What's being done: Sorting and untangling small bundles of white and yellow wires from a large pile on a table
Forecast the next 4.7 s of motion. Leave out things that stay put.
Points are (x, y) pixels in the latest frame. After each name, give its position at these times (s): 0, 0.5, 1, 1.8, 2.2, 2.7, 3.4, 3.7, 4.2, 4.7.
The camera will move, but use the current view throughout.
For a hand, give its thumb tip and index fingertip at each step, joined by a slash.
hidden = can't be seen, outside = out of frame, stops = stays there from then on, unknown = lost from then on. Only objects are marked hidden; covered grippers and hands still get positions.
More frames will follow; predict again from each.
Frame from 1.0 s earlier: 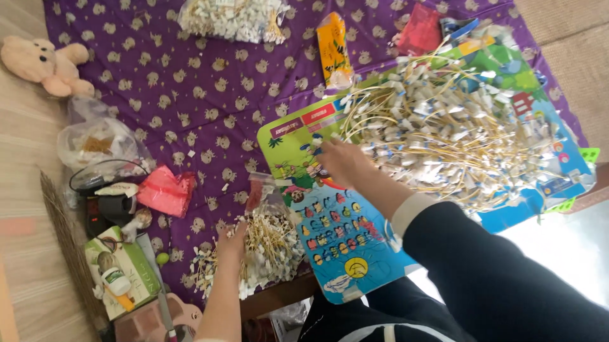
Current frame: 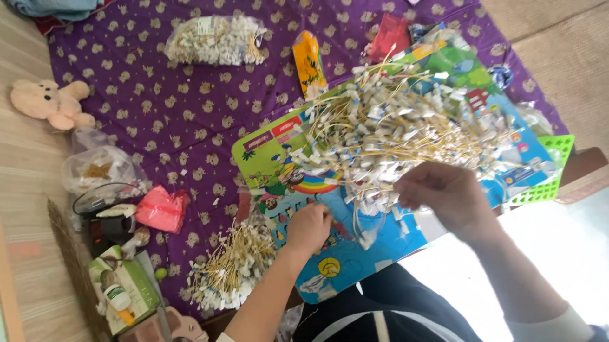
small bundle of yellow wires with white tags: (399, 211) (361, 223) (357, 222) (342, 221) stops
left hand: (329, 217)/(325, 223) (327, 218)/(322, 218) (331, 201)/(327, 205) (330, 193)/(331, 190) (330, 189)/(332, 185) (323, 184)/(330, 179) (324, 183)/(334, 175) (321, 183)/(332, 175) (333, 196)/(333, 184) (322, 195)/(328, 184)
right hand: (401, 188)/(400, 187) (369, 199)/(366, 198) (361, 197)/(359, 200) (340, 188)/(334, 177) (338, 185)/(334, 190) (336, 183)/(333, 188) (335, 182)/(334, 188) (335, 180)/(334, 187) (331, 195)/(329, 199) (335, 189)/(331, 194)

